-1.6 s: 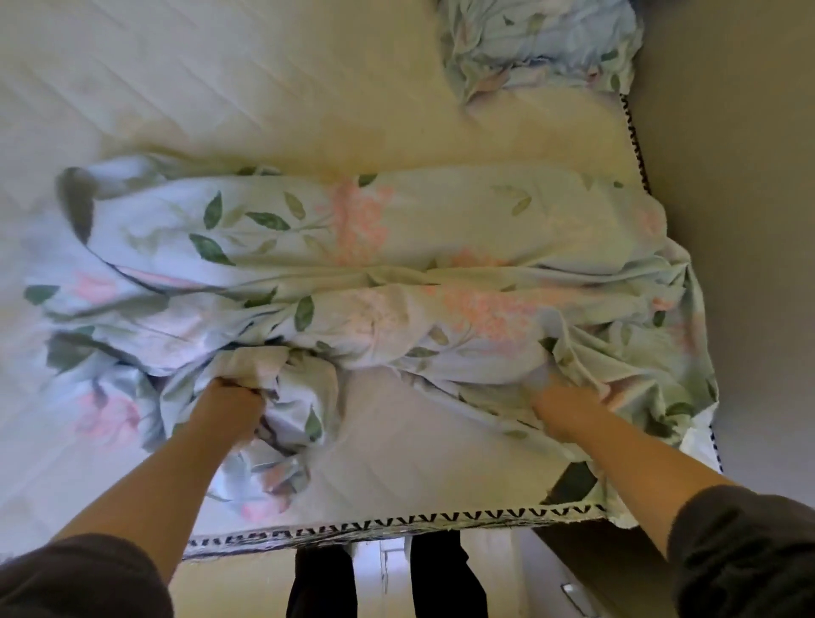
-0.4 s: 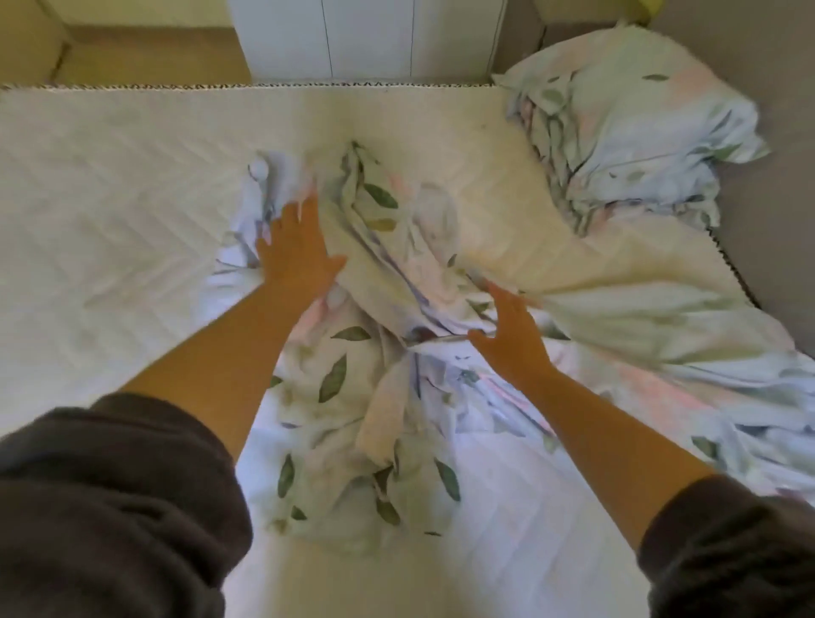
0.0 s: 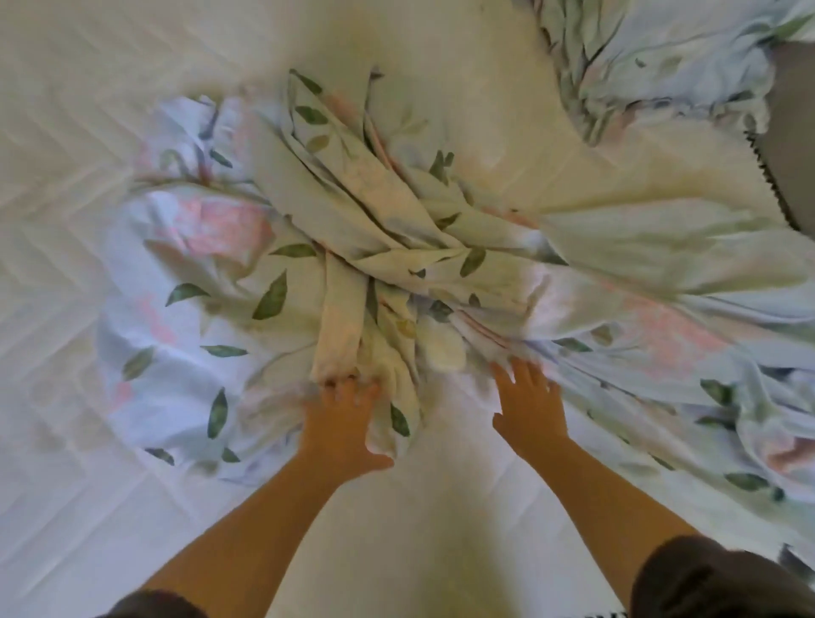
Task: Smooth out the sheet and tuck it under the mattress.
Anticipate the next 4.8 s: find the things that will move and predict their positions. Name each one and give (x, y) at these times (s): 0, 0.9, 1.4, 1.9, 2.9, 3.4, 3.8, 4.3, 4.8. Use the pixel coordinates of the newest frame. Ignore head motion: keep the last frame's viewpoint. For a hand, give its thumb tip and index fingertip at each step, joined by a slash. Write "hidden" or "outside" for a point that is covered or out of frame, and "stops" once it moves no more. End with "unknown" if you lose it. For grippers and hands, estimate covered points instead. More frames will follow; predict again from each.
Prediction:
light blue floral bed sheet: (414, 280) (367, 331) (376, 332) (370, 319) (323, 423) (429, 375) (502, 250) (490, 299) (512, 340)
left hand: (391, 454)/(369, 384) (218, 463)/(238, 422) (280, 444)/(281, 429) (163, 360)/(167, 360) (204, 526)/(206, 530) (403, 355)/(405, 365) (536, 281)/(513, 264) (519, 418)/(526, 390) (524, 528)/(512, 513)
right hand: (496, 411)/(495, 361) (507, 443)/(495, 403) (436, 362)/(434, 360) (464, 399)/(459, 391) (394, 519)/(395, 521) (599, 383)/(596, 387) (651, 284)/(649, 277) (674, 418)/(673, 397) outside

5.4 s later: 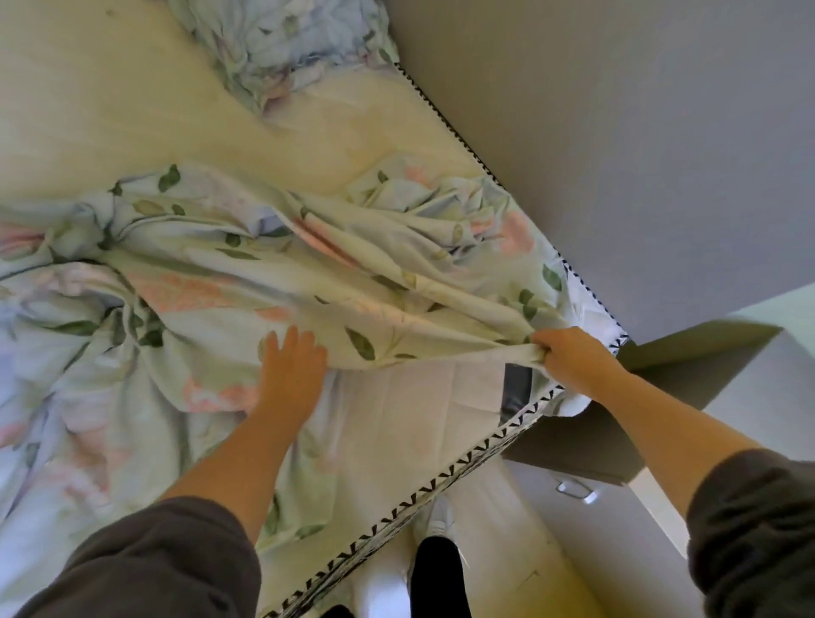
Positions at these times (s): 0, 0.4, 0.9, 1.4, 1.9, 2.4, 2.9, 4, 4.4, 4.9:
light blue floral bed sheet: (229, 312) (301, 336) (371, 310) (416, 321) (363, 330) (308, 353) (268, 377) (240, 226) (232, 251) (220, 319)
left hand: (307, 364)/(317, 340) (413, 454)/(401, 459) (439, 342)/(431, 337) (426, 248)/(423, 225) (374, 257)/(378, 257) (268, 294)/(261, 292) (233, 332)/(228, 327) (232, 312)/(207, 304) (243, 320)/(253, 316) (223, 488)/(225, 471)
right hand: (549, 345)/(536, 356) (556, 392)/(550, 391) (595, 325)/(586, 331) (590, 320)/(594, 294) (435, 237)/(443, 210) (359, 257)/(364, 246) (339, 266)/(340, 269) (401, 225)/(408, 196) (368, 347)/(350, 332) (425, 311)/(416, 304)

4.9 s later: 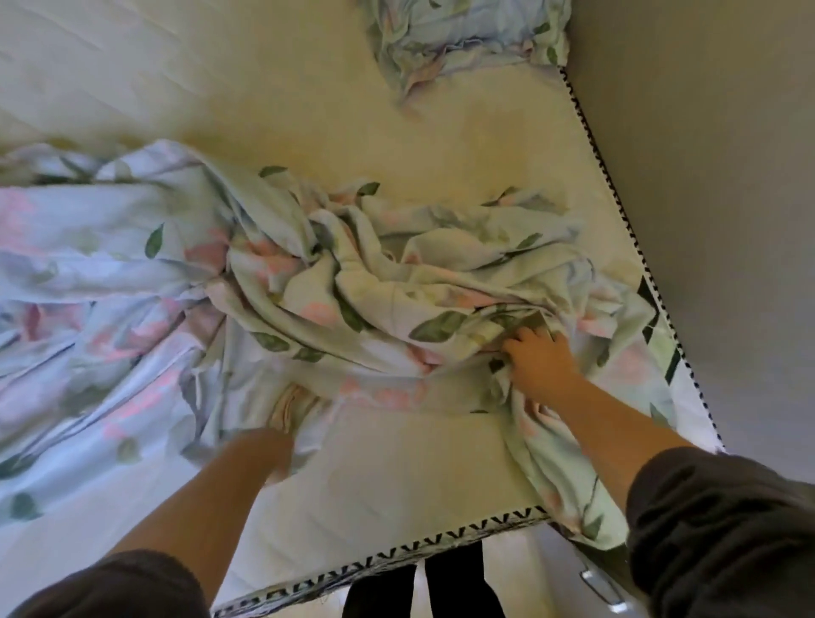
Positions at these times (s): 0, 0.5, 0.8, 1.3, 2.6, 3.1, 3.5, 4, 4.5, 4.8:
light blue floral bed sheet: (312, 306) (445, 325) (501, 341) (528, 362) (584, 323) (570, 324) (571, 331) (570, 326) (569, 369) (569, 366)
left hand: (274, 466)/(277, 446) (536, 392)/(549, 372) (572, 510)/(567, 505) (566, 309)/(574, 281) (710, 369)/(713, 381) (681, 408)/(693, 397) (665, 408)/(690, 395) (645, 410)/(641, 408) (665, 360)/(675, 339) (655, 338)/(656, 304)
right hand: (511, 360)/(503, 347) (646, 462)/(666, 470) (763, 486)/(772, 492) (697, 436)/(714, 421) (738, 487)/(736, 479) (727, 482)/(715, 472) (739, 490)/(737, 489) (723, 490)/(723, 487) (729, 482)/(720, 482) (710, 476)/(708, 480)

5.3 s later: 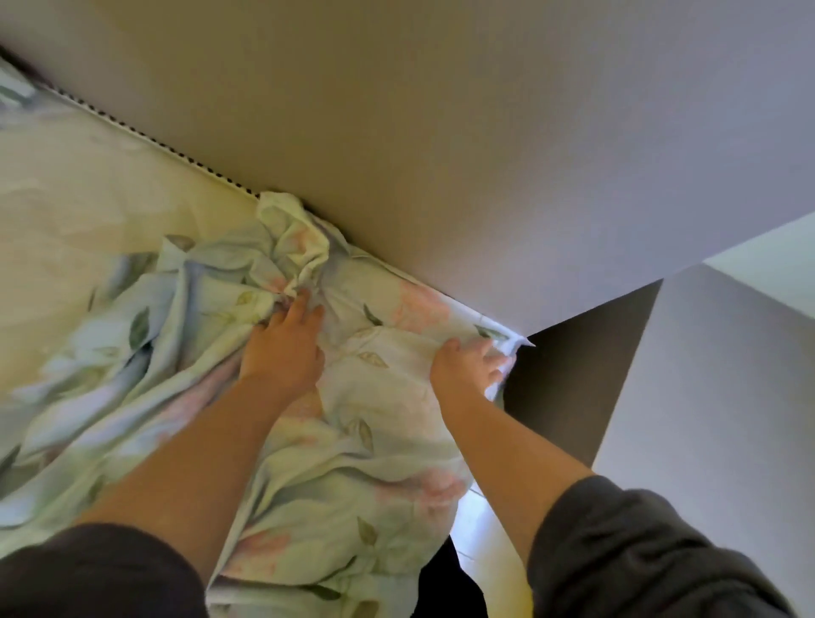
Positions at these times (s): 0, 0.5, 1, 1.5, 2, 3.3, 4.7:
light blue floral bed sheet: (287, 427) (221, 415) (109, 324) (50, 243) (91, 258) (136, 291) (233, 330)
left hand: (317, 339)/(320, 297) (163, 339)/(118, 273) outside outside outside (171, 216)/(173, 159) (404, 347)/(429, 297)
right hand: (461, 342)/(491, 340) (253, 275)/(303, 252) (141, 162)/(137, 165) (83, 154)/(54, 98) (103, 181)/(96, 143) (220, 232)/(230, 198) (453, 342)/(467, 312)

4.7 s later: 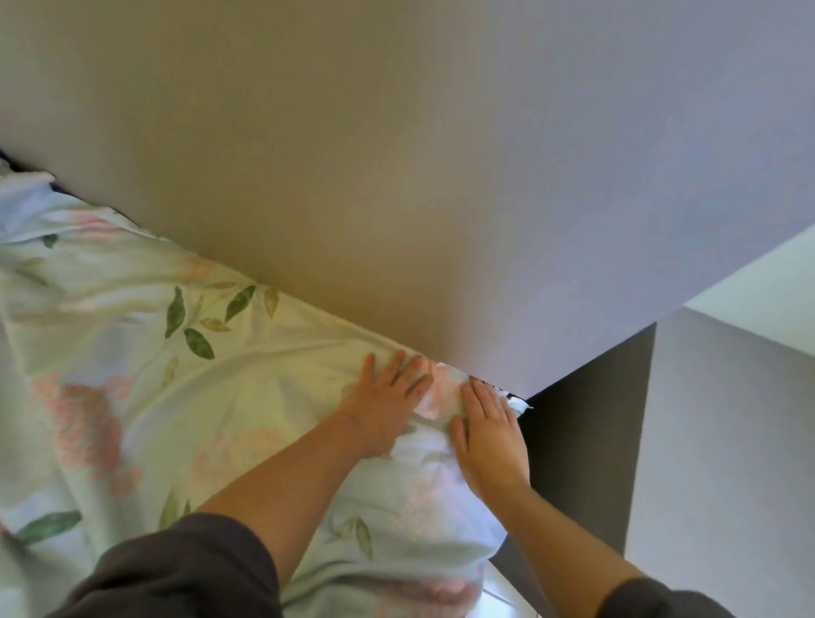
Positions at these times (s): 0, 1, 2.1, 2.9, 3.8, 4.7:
light blue floral bed sheet: (216, 414) (258, 435) outside outside outside outside
left hand: (403, 421)/(426, 365) (464, 419)/(463, 376) outside outside outside outside
right hand: (456, 412)/(466, 379) (516, 399)/(514, 408) outside outside outside outside

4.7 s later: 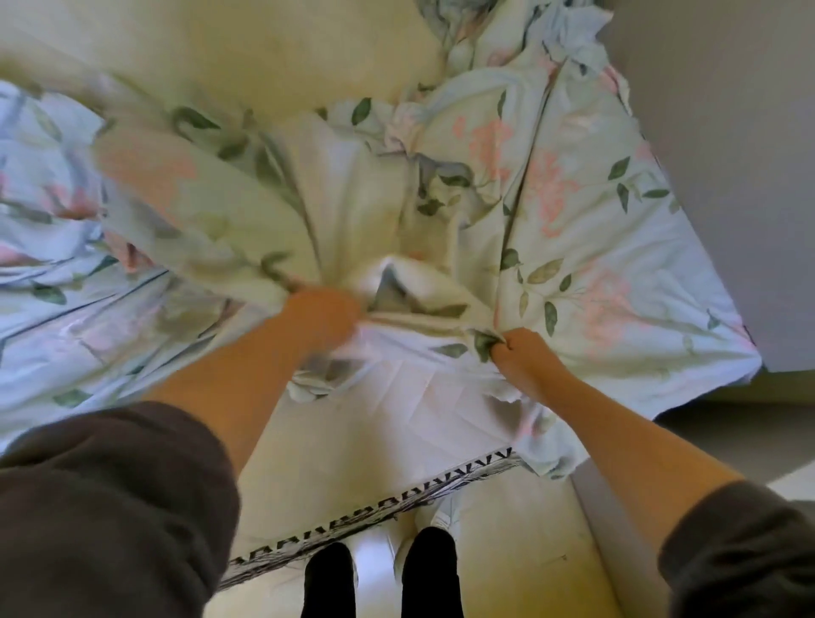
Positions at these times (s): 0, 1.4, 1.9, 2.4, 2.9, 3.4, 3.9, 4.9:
light blue floral bed sheet: (369, 248) (276, 335) (231, 336) (196, 285) (203, 180) (266, 214) (298, 270) (160, 274)
left hand: (348, 323)/(341, 320) (165, 284)/(201, 241) (94, 324)/(107, 316) outside (107, 285)/(129, 248) (219, 336)/(245, 323) (252, 427)/(244, 409) outside
right hand: (493, 347)/(505, 361) (240, 318)/(234, 309) (240, 276)/(252, 278) (192, 201)/(219, 192) (174, 271)/(190, 241) (318, 377)/(317, 378) (391, 439)/(374, 450) (8, 354)/outside

